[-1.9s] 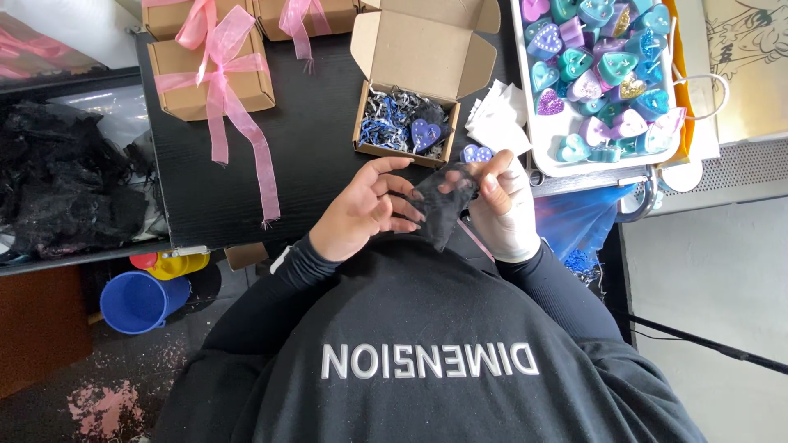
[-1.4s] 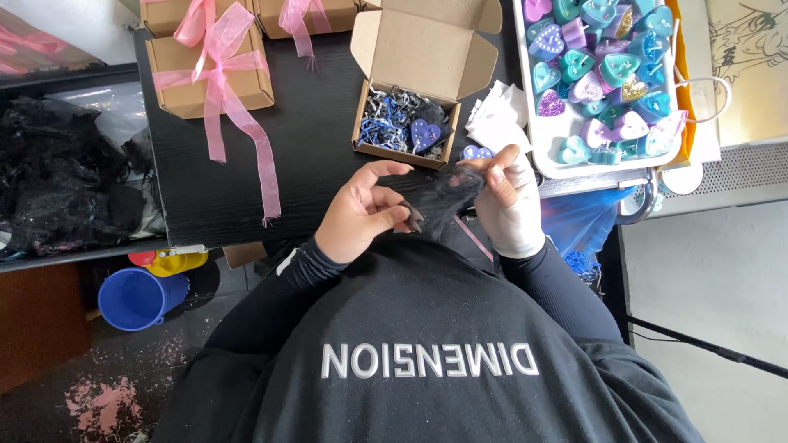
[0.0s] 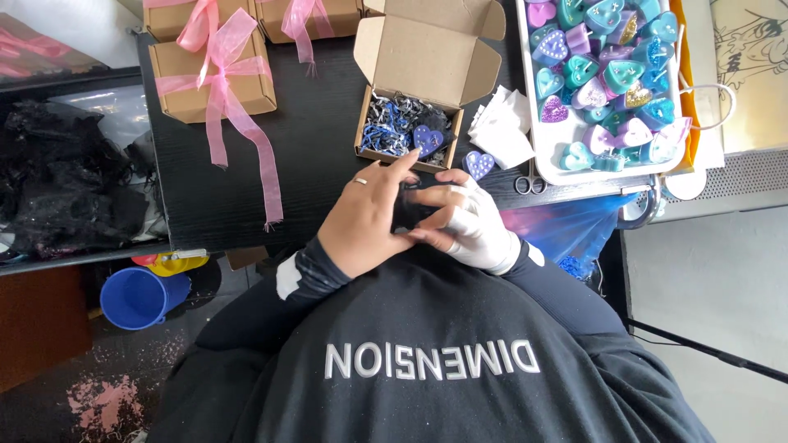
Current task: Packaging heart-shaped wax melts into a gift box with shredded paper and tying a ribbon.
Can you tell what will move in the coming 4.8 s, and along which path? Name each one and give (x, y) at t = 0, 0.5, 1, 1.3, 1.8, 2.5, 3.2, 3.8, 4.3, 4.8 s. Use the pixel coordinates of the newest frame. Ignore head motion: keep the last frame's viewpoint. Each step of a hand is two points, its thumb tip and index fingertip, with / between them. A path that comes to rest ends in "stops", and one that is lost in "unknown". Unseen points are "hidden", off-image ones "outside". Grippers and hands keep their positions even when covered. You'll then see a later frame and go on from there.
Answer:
black sheer organza pouch: (411, 207) (404, 198) (410, 198) (415, 198) (411, 200) (401, 187) stops
purple dotted heart wax melt: (479, 164) (479, 164) (471, 185) (453, 199) (410, 201) (392, 197) stops
left hand: (425, 239)/(413, 154) (416, 216)/(411, 164) (421, 220)/(420, 162) (424, 223)/(424, 166) (418, 217)/(420, 164) (410, 204)/(410, 166) (390, 168)/(395, 158) (389, 170)/(391, 156) (363, 154)/(354, 139) (379, 165)/(377, 149)
right hand: (417, 234)/(429, 224) (471, 195)/(473, 142) (462, 219)/(476, 162) (452, 225)/(462, 185) (412, 228)/(417, 187) (408, 201)/(422, 181) (424, 193)/(430, 170) (434, 199)/(432, 163) (457, 200)/(459, 173) (412, 202)/(423, 167)

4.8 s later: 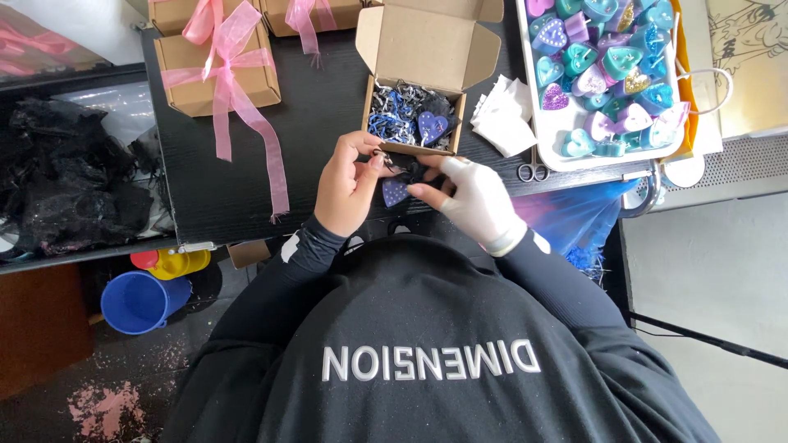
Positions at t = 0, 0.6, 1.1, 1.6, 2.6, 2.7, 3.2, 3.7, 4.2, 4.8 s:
black sheer organza pouch: (399, 178) (412, 182) (410, 183) (397, 111) (398, 102) (400, 106) (402, 103) (403, 96) (402, 108) (402, 108)
purple dotted heart wax melt: (394, 191) (412, 188) (410, 187) (398, 118) (399, 109) (401, 113) (403, 109) (404, 102) (401, 114) (401, 114)
left hand: (379, 157)/(377, 142) (427, 219)/(397, 136) (422, 205)/(388, 151) (413, 129)/(397, 92) (398, 118)/(379, 76) (399, 126)/(393, 86) (398, 111)/(393, 100) (405, 125)/(399, 78) (404, 148)/(359, 89) (405, 170)/(368, 108)
right hand: (413, 195)/(424, 159) (428, 174)/(436, 169) (433, 177)/(429, 166) (424, 105)/(409, 85) (422, 104)/(415, 88) (422, 104)/(416, 89) (417, 98)/(415, 87) (428, 97)/(425, 83) (426, 165)/(468, 115) (435, 167)/(466, 111)

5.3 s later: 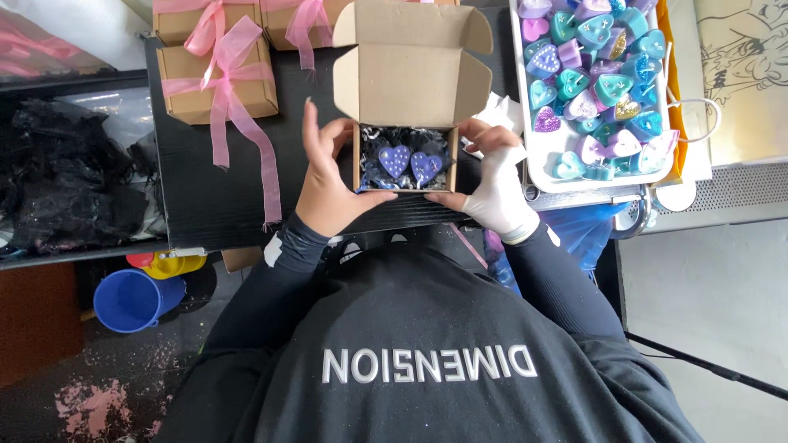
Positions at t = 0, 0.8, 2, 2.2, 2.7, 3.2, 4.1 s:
small brown cardboard gift box: (405, 153) (406, 159) (413, 184) (412, 177) (412, 172) (407, 187) (415, 172)
left hand: (396, 195)/(313, 109) (398, 204)/(355, 122) (396, 212)/(374, 155) (395, 207)/(357, 133) (393, 201)/(350, 134) (386, 215)/(366, 181) (413, 219)/(397, 144)
right hand: (430, 198)/(474, 137) (431, 196)/(451, 133) (435, 220)/(448, 167) (455, 212)/(457, 141) (467, 171)/(451, 132) (437, 218)/(449, 196) (487, 228)/(526, 170)

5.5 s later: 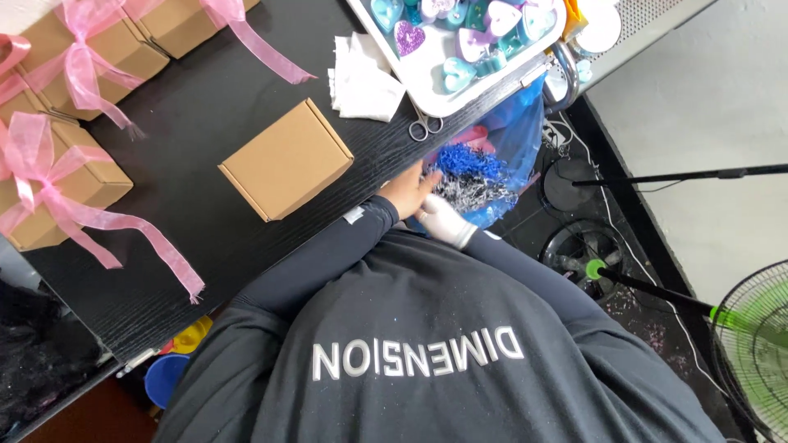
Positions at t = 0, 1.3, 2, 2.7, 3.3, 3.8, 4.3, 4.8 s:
pink sheer ribbon: (472, 138) (462, 144) (465, 146) (498, 146) (392, 234) (327, 262) (349, 263) (327, 239)
left hand: (441, 177)/(430, 152) (403, 190)/(411, 153) (401, 194)/(416, 150) (408, 191)/(416, 151) (356, 270)/(368, 248) (235, 270)/(261, 235) (315, 313)/(267, 211) (286, 320)/(309, 240)
right hand: (413, 206)/(404, 193) (474, 146)/(463, 137) (473, 156)/(473, 149) (520, 154)/(512, 149) (407, 225)/(421, 220) (338, 251)/(338, 232) (343, 229)/(356, 220) (399, 195)/(403, 184)

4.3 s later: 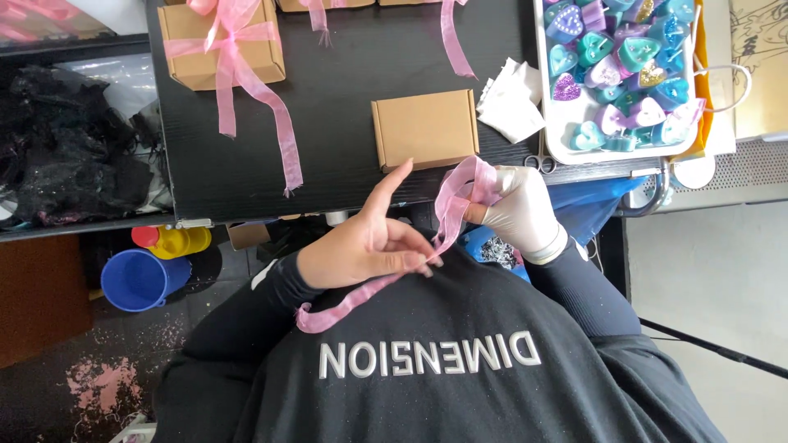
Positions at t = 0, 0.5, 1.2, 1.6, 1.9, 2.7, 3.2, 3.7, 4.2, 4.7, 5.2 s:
small brown cardboard gift box: (425, 130) (425, 130) (425, 130) (425, 130) (425, 130) (418, 125) (382, 134) (410, 171) (409, 151) stops
pink sheer ribbon: (441, 240) (430, 211) (431, 238) (386, 230) (404, 224) (408, 215) (358, 245) (339, 253) (323, 228) (459, 155) (467, 155)
left hand: (415, 265)/(404, 161) (382, 259)/(425, 202) (390, 251)/(405, 246) (366, 237)/(376, 232) (298, 239)/(329, 236) (363, 233)/(390, 226) (379, 164)/(390, 173) (386, 185)/(400, 156) (395, 163)/(367, 108) (381, 164)/(365, 75) (471, 160)/(487, 94)
right hand: (453, 209)/(469, 207) (511, 205)/(519, 198) (507, 197)/(490, 156) (402, 238)/(377, 217) (500, 233)/(489, 223) (443, 166)/(436, 72) (396, 206)/(435, 105) (471, 146)/(398, 141) (436, 155)/(437, 98) (423, 175)/(451, 92) (463, 141)/(446, 124)

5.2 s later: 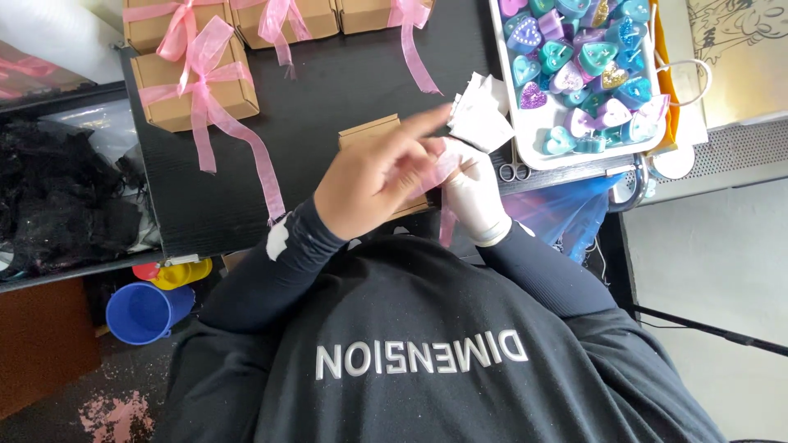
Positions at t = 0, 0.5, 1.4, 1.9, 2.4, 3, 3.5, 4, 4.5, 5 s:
small brown cardboard gift box: (383, 166) (383, 166) (383, 166) (383, 166) (370, 175) (376, 177) (396, 175) (404, 171) (411, 175) (403, 179)
pink sheer ribbon: (441, 170) (461, 160) (461, 172) (452, 187) (434, 170) (410, 201) (398, 169) (405, 184) (420, 183) (414, 189)
left hand: (441, 176)/(450, 113) (417, 226)/(437, 142) (406, 235)/(427, 172) (411, 235)/(432, 165) (417, 213)/(426, 161) (409, 181)/(392, 124) (377, 173)/(376, 136) (383, 183)/(385, 142) (393, 175)/(391, 139) (380, 176)/(374, 141)
right hand: (438, 156)/(421, 141) (482, 132)/(454, 120) (499, 135)/(491, 154) (493, 175)/(518, 148) (376, 245)/(385, 225) (410, 163)/(411, 120) (434, 134)/(407, 124) (413, 177)/(438, 176) (444, 181)/(476, 192) (439, 186)/(462, 191)

